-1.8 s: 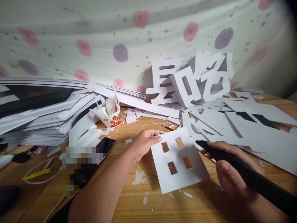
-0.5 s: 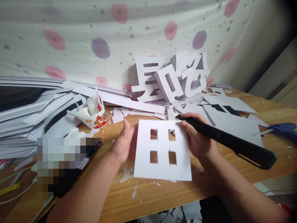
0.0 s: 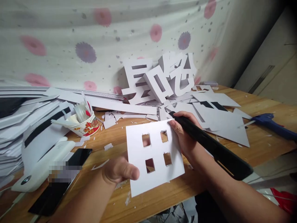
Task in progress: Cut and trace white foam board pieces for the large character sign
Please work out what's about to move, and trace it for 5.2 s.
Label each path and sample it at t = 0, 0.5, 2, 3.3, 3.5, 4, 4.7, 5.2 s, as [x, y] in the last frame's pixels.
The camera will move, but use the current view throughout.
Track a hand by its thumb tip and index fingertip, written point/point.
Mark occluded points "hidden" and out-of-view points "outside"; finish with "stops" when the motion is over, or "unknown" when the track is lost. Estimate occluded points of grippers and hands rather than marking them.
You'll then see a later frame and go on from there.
white foam square with four holes: [156, 155] [155, 150] [154, 152] [153, 150] [153, 151] [152, 150] [152, 146] [147, 137]
long black utility knife: [211, 146] [236, 157] [234, 161] [234, 164] [234, 165] [235, 164] [231, 164] [195, 169]
left hand: [139, 171]/[159, 147] [143, 163]/[156, 138] [142, 168]/[156, 139] [143, 166]/[154, 135] [144, 166]/[155, 134] [143, 167]/[155, 134] [143, 159]/[150, 138] [142, 151]/[146, 137]
right hand: [170, 122]/[174, 118] [187, 129]/[181, 122] [175, 132]/[174, 131] [176, 134]/[172, 134] [175, 134]/[172, 135] [175, 136]/[172, 136] [175, 138]/[173, 136] [174, 152]/[162, 144]

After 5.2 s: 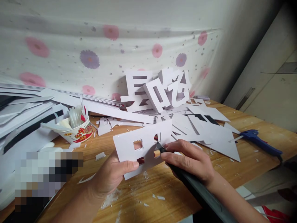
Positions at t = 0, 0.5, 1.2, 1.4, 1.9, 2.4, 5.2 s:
white foam square with four holes: [145, 147] [148, 147] [148, 147] [148, 147] [149, 149] [147, 145] [162, 144]
long black utility knife: [193, 185] [194, 185] [199, 184] [199, 185] [199, 185] [192, 181] [201, 144]
left hand: [140, 162]/[145, 148] [141, 159]/[149, 144] [142, 157]/[149, 143] [142, 157]/[149, 142] [142, 158]/[149, 144] [142, 152]/[146, 141] [139, 147]/[134, 149]
right hand: [172, 165]/[161, 156] [171, 162]/[160, 155] [173, 162]/[162, 155] [173, 163]/[161, 156] [174, 166]/[162, 158] [172, 155]/[164, 150] [166, 140]/[159, 144]

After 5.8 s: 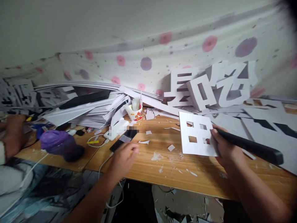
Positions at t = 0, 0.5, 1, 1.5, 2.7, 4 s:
long black utility knife: [248, 145] [247, 147] [249, 147] [247, 147] [248, 148] [230, 140]
left hand: [137, 150]/[139, 149] [115, 153]/[114, 144] [115, 156]/[115, 147] [135, 141]/[135, 132] [114, 154]/[115, 146] [116, 155]/[113, 146]

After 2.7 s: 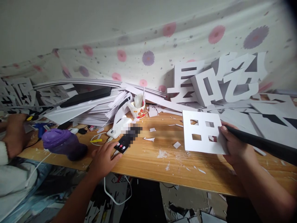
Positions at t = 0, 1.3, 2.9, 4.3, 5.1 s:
long black utility knife: [262, 144] [242, 136] [243, 137] stops

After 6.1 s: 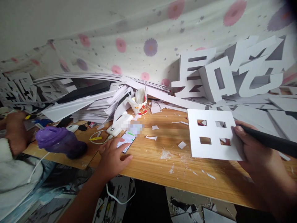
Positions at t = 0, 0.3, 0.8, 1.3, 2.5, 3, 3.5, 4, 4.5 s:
long black utility knife: [270, 140] [271, 141] [273, 142] hidden [296, 156] [289, 154] stops
left hand: [128, 154]/[129, 145] [129, 149]/[129, 139] [130, 148]/[130, 139] [132, 143]/[130, 148] [146, 122]/[150, 122] [119, 133]/[126, 132] [119, 133]/[126, 132] [119, 135]/[127, 132] [121, 144]/[132, 140]

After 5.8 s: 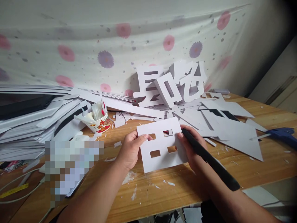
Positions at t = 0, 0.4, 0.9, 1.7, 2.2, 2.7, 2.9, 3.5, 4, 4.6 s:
white foam square with four holes: [162, 144] [160, 145] [159, 140] [170, 153] [153, 132] [157, 132] [157, 133] stops
long black utility knife: [209, 159] [205, 166] [251, 155] [250, 152] [224, 168] [185, 182] [181, 183] [189, 185] [188, 186] [192, 187]
left hand: [150, 135]/[149, 138] [150, 135]/[150, 134] [150, 133]/[150, 130] [166, 157]/[168, 155] [156, 140]/[159, 137] [159, 144]/[160, 139] [159, 146]/[160, 138] [158, 147]/[163, 139] [158, 148]/[162, 139] [160, 147]/[166, 141]
right hand: [177, 134]/[178, 128] [177, 136]/[178, 129] [206, 129]/[195, 123] [189, 135]/[184, 134] [167, 145]/[173, 138] [156, 155]/[163, 148] [157, 155]/[161, 151] [159, 159]/[165, 153] [157, 157]/[162, 153] [160, 160]/[164, 155]

